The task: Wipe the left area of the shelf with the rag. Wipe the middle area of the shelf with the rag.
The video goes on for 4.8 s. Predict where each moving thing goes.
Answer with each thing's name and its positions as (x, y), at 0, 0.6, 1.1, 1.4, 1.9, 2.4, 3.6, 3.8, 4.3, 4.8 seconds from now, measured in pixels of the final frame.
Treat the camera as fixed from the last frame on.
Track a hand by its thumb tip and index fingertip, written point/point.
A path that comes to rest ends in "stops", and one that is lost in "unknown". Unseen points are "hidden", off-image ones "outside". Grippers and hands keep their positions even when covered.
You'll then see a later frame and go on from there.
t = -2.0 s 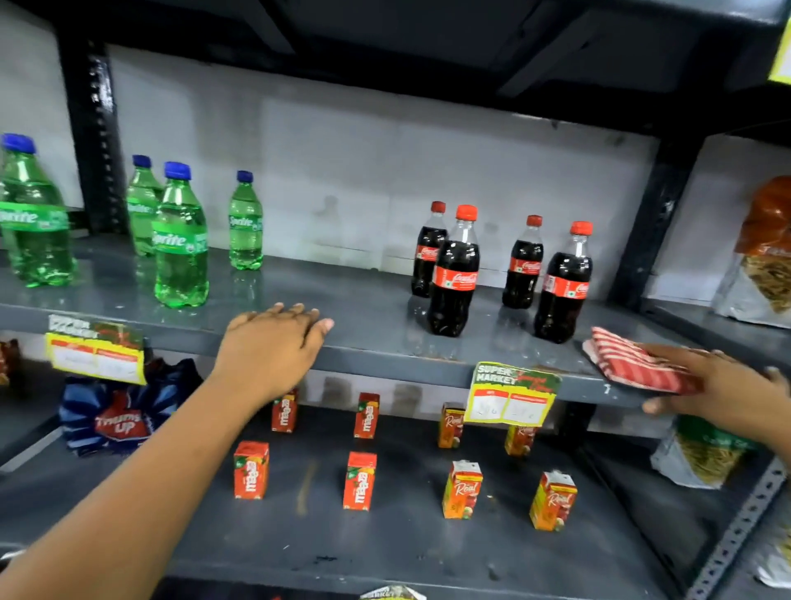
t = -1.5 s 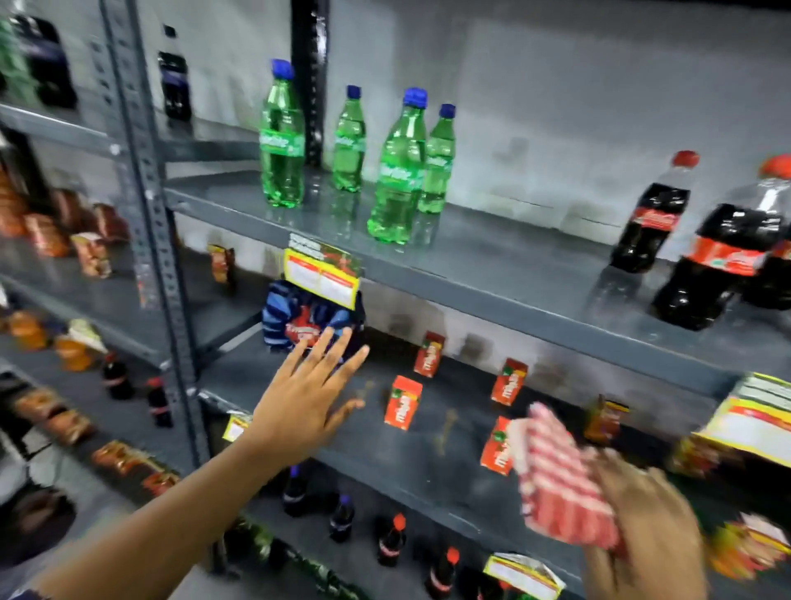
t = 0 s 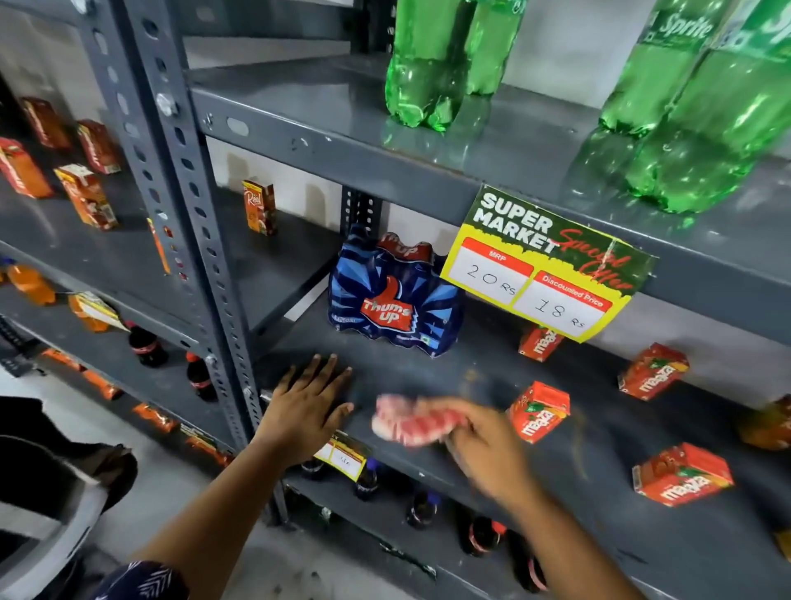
red and white checked rag: (414, 423) (441, 437) (443, 437) (453, 452) (541, 481) (595, 554) (621, 534) (674, 588) (607, 512) outside
left hand: (350, 400)/(346, 363) (351, 402)/(346, 363) (350, 403)/(347, 365) (349, 403)/(346, 364) (430, 428)/(419, 381) (452, 446)/(441, 397) (490, 467)/(458, 424) (524, 488)/(483, 450) (548, 497)/(512, 453) (562, 510)/(516, 457)
right hand: (450, 432)/(418, 406) (451, 458)/(420, 423) (457, 460)/(422, 425) (471, 474)/(433, 446) (573, 506)/(534, 459) (652, 574)/(599, 527) (621, 596)/(594, 522) outside/(646, 575) (603, 555)/(564, 515) outside/(710, 578)

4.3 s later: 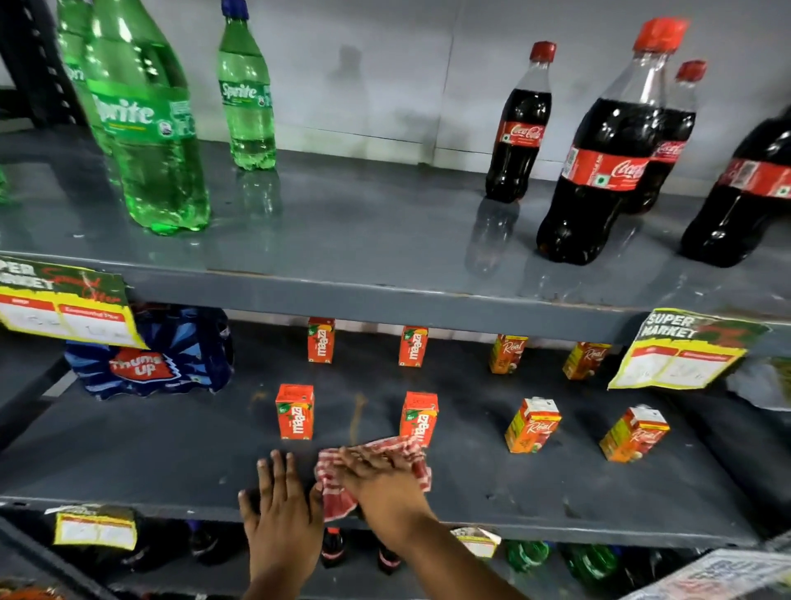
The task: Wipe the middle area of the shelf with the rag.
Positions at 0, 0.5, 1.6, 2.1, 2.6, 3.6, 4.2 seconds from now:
red and white checked rag: (365, 473) (467, 509) (542, 484) (629, 544) (638, 529) (670, 510) (690, 377)
left hand: (316, 481)/(290, 455) (319, 488)/(293, 456) (489, 499)/(441, 452) (484, 497)/(442, 476) (504, 493)/(458, 478) (547, 494)/(496, 450) (517, 480)/(487, 443)
right hand: (354, 511)/(330, 491) (474, 518)/(433, 491) (571, 494)/(533, 464) (663, 539)/(623, 507) (662, 541)/(621, 513) (697, 531)/(651, 497) (694, 382)/(703, 374)

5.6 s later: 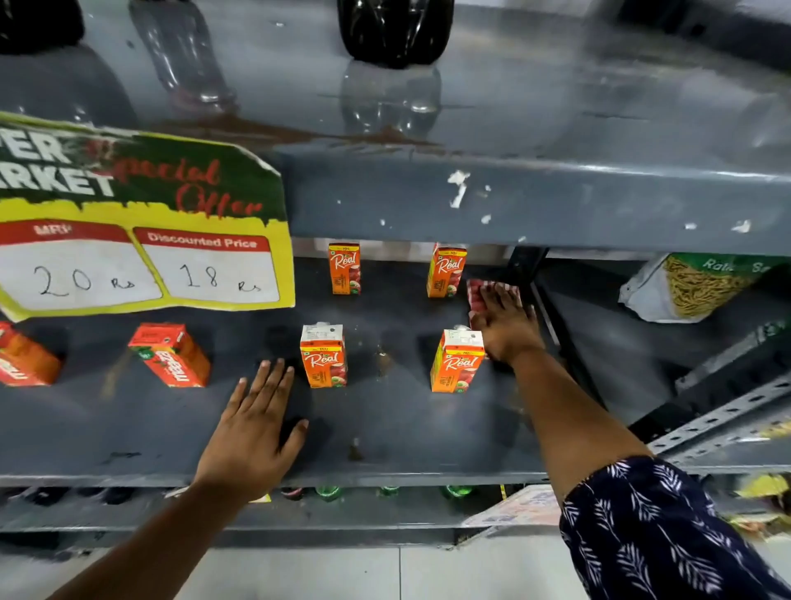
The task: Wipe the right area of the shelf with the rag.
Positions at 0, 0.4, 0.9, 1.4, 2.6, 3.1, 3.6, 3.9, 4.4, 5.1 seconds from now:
red and white checked rag: (487, 301) (476, 303) (475, 299) (505, 391) (384, 312) (378, 326) (374, 338) (381, 400) (375, 528) (230, 359)
left hand: (304, 419)/(287, 365) (305, 419)/(288, 365) (305, 417)/(291, 365) (305, 419)/(285, 371) (277, 419)/(270, 366) (279, 415)/(270, 364) (277, 417)/(270, 367) (275, 421)/(270, 370) (254, 446)/(249, 394) (90, 427)/(103, 378)
right hand: (475, 312)/(488, 285) (468, 313)/(476, 281) (476, 297)/(475, 270) (501, 366)/(497, 337) (369, 273)/(374, 287) unknown

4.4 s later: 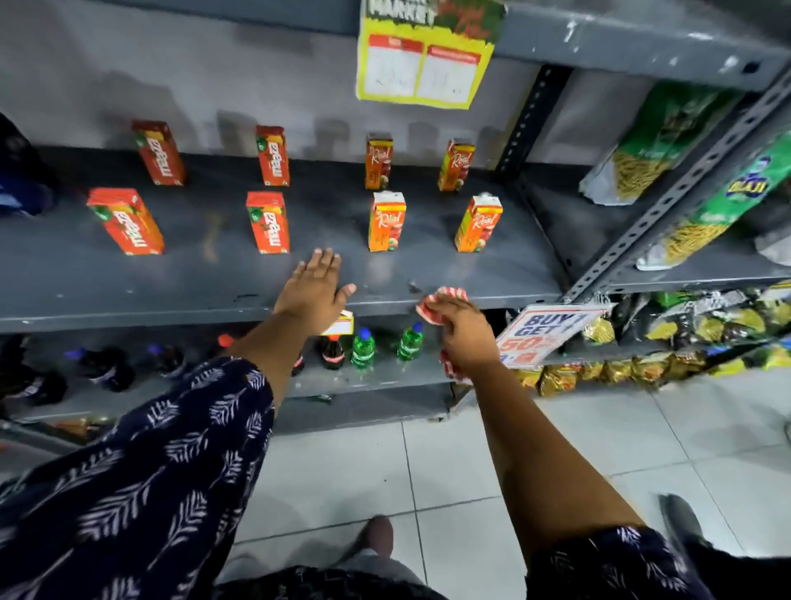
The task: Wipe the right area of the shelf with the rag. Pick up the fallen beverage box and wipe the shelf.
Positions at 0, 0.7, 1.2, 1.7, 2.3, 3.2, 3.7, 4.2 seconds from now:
red and white checked rag: (445, 319) (325, 221) (321, 204) (317, 191) (314, 260) (272, 307) (199, 179) (209, 191)
left hand: (348, 284)/(332, 254) (220, 278)/(212, 247) (221, 280)/(209, 242) (222, 278)/(210, 241) (221, 276)/(210, 244) (88, 287)/(81, 273) (72, 262)/(53, 235) (87, 264)/(57, 235)
right hand: (453, 334)/(425, 301) (332, 209)/(312, 186) unknown

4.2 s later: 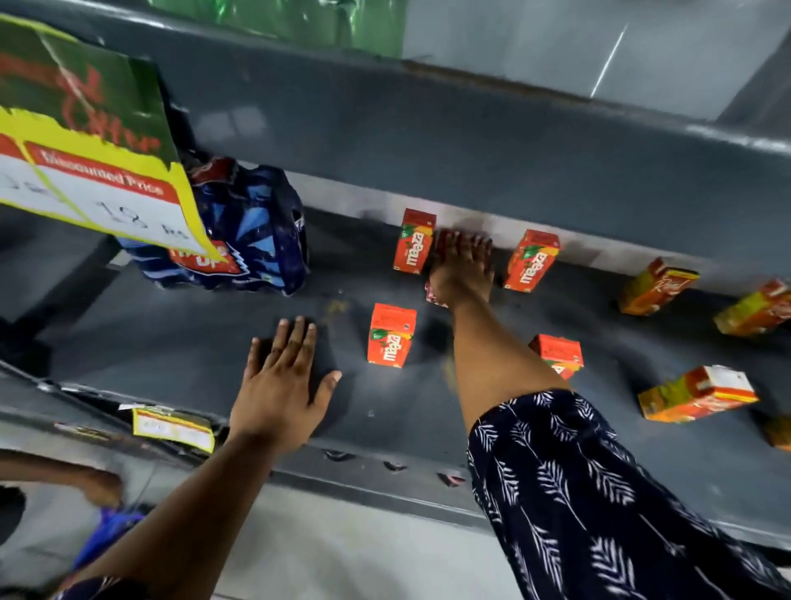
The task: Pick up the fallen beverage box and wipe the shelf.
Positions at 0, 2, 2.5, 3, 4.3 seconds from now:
red and white checked rag: (438, 280) (307, 296) (343, 295) (377, 294) (293, 444)
left hand: (333, 370)/(305, 323) (230, 340)/(206, 301) stops
right hand: (440, 268)/(452, 234) (315, 275)/(337, 258) unknown

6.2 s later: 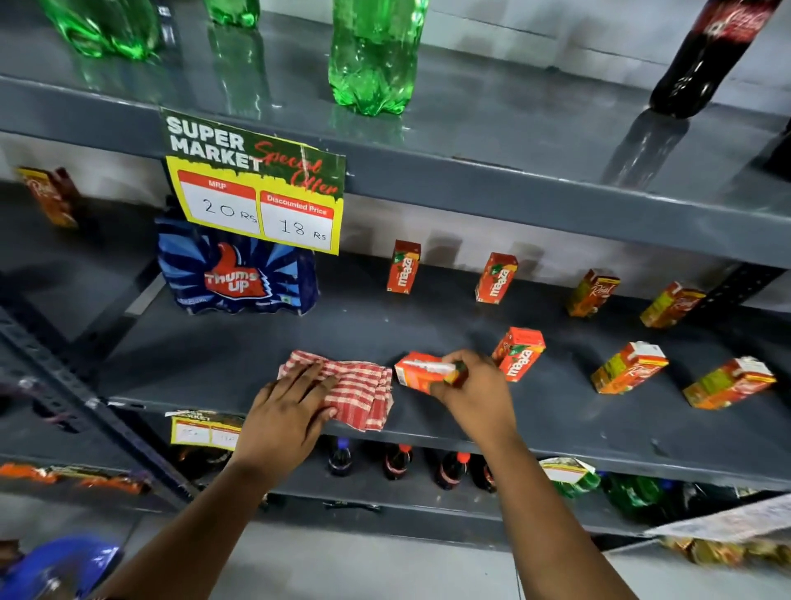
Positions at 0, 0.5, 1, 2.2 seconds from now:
red and white checked rag: (346, 388) (343, 390) (334, 391) (658, 479)
orange Maaza juice box: (428, 372) (400, 348) (408, 334) (408, 334)
left hand: (328, 408)/(329, 379) (327, 409)/(328, 376) (330, 410)/(326, 371) (368, 403)/(343, 358)
right hand: (431, 387)/(442, 365) (377, 317)/(405, 315) (353, 362)/(345, 330) (692, 488)/(666, 483)

